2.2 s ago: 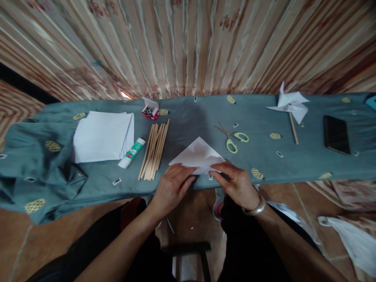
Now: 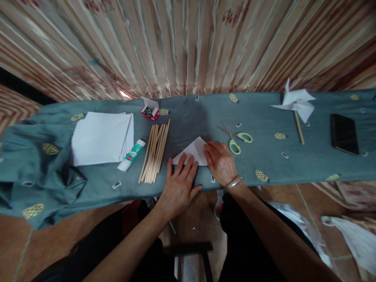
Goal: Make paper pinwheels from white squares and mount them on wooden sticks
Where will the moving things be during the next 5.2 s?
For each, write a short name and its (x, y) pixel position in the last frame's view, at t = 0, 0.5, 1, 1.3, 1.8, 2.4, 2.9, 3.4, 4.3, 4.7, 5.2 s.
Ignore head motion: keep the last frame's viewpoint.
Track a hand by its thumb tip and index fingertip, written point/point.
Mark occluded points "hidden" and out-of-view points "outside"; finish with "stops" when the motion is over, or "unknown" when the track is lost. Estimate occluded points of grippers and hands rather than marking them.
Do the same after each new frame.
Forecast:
white paper square: (197, 153) (197, 153) (197, 152) (197, 152) (201, 155) (197, 158) (194, 160) (196, 159) (203, 171) (202, 178) (210, 174)
left hand: (202, 185)/(198, 164) (202, 185)/(198, 164) (202, 185)/(198, 163) (202, 186)/(198, 164) (190, 184)/(185, 163) (180, 180)/(177, 165) (169, 178)/(168, 170) (179, 180)/(181, 163) (200, 183)/(215, 174) (198, 179)/(204, 180) (191, 182)/(198, 184)
right hand: (206, 151)/(200, 146) (206, 151)/(201, 146) (200, 156)/(202, 146) (200, 162)/(204, 147) (228, 164)/(228, 150) (226, 171)/(217, 160) (219, 178)/(210, 171) (214, 171)/(216, 156) (216, 190)/(206, 178) (223, 183)/(207, 170) (231, 176)/(221, 169)

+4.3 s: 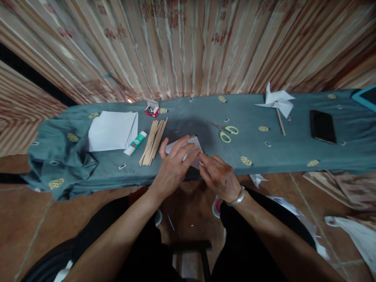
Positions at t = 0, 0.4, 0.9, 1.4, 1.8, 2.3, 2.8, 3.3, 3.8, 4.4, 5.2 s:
left hand: (188, 160)/(200, 152) (186, 156)/(191, 158) (179, 156)/(185, 158) (181, 169)/(189, 164) (179, 171)/(186, 168) (176, 162)/(179, 163) (175, 158)/(175, 151) (193, 180)/(197, 162) (194, 181)/(196, 162) (194, 182)/(195, 162) (187, 183)/(190, 163)
right hand: (201, 166)/(194, 156) (209, 163)/(195, 153) (215, 156)/(207, 151) (207, 167)/(200, 162) (209, 168)/(202, 165) (206, 157)/(204, 157) (205, 156)/(204, 155) (205, 154)/(204, 154) (205, 154)/(204, 153) (204, 154)/(204, 154) (204, 161)/(202, 152)

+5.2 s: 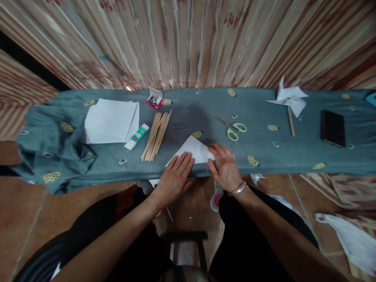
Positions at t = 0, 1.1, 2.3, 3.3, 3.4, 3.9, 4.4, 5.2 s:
white paper square: (193, 150) (192, 156) (186, 130) (184, 123) (181, 120) (164, 111) (156, 111) (165, 113)
green-handled scissors: hidden hidden (231, 129) (214, 139) (211, 136) (207, 134) (194, 157) (193, 156)
left hand: (191, 180)/(194, 160) (169, 183)/(170, 167) (180, 143)/(176, 144) (172, 131)/(170, 129) (169, 129)/(168, 127) (150, 120)/(149, 122) (142, 119)/(141, 124) (152, 122)/(150, 124)
right hand: (209, 159)/(207, 149) (211, 155)/(209, 154) (234, 131)/(230, 126) (215, 141)/(215, 134) (212, 139)/(213, 133) (210, 137)/(204, 137) (193, 166)/(185, 156) (191, 164)/(183, 158)

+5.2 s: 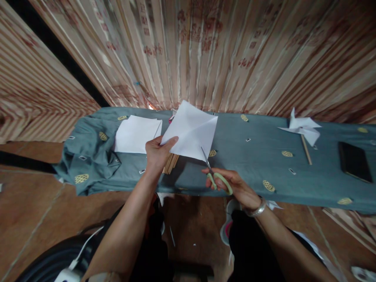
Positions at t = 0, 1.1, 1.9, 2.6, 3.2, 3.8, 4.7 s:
white paper square: (190, 132) (191, 134) (190, 134) (193, 136) (196, 139) (197, 139) (200, 141)
left hand: (179, 138)/(176, 140) (180, 141)/(176, 142) (180, 141)/(176, 142) (181, 142)/(178, 144) (184, 144)/(180, 147) (185, 145)/(182, 145) (188, 147)/(186, 149)
right hand: (212, 181)/(201, 174) (209, 184)/(202, 173) (209, 184)/(202, 174) (210, 183)/(204, 174) (209, 183)/(207, 177) (208, 181)/(203, 175) (208, 182)/(212, 181)

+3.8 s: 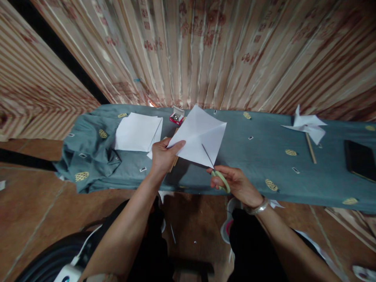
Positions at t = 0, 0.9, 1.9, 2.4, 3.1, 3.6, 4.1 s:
white paper square: (198, 137) (201, 139) (201, 139) (192, 132) (208, 169) (218, 143) (206, 145)
green-handled scissors: (214, 170) (216, 169) (216, 169) (218, 171) (235, 160) (239, 154) (234, 151)
left hand: (186, 143)/(182, 143) (189, 145)/(186, 146) (188, 145)/(185, 146) (182, 140)/(177, 141) (198, 164)/(191, 166) (215, 165)/(207, 148) (206, 156)/(197, 143)
right hand: (210, 180)/(204, 174) (209, 181)/(214, 180) (209, 181)/(213, 180) (218, 185)/(213, 179) (225, 167)/(227, 155) (231, 152)/(235, 144) (219, 156)/(224, 150)

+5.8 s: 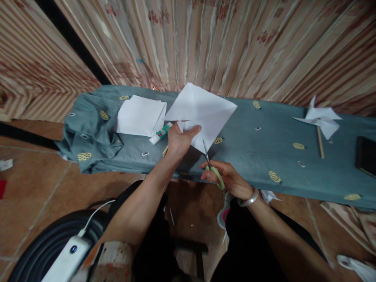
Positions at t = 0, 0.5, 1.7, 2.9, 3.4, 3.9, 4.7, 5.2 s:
white paper square: (200, 116) (199, 116) (198, 116) (201, 118) (202, 121) (203, 121) (206, 125) (205, 125)
left hand: (201, 126)/(194, 123) (201, 127)/(194, 122) (200, 127)/(193, 123) (200, 127)/(195, 124) (201, 132)/(196, 130) (201, 133)/(197, 131) (204, 137)/(199, 134) (204, 137)/(199, 135)

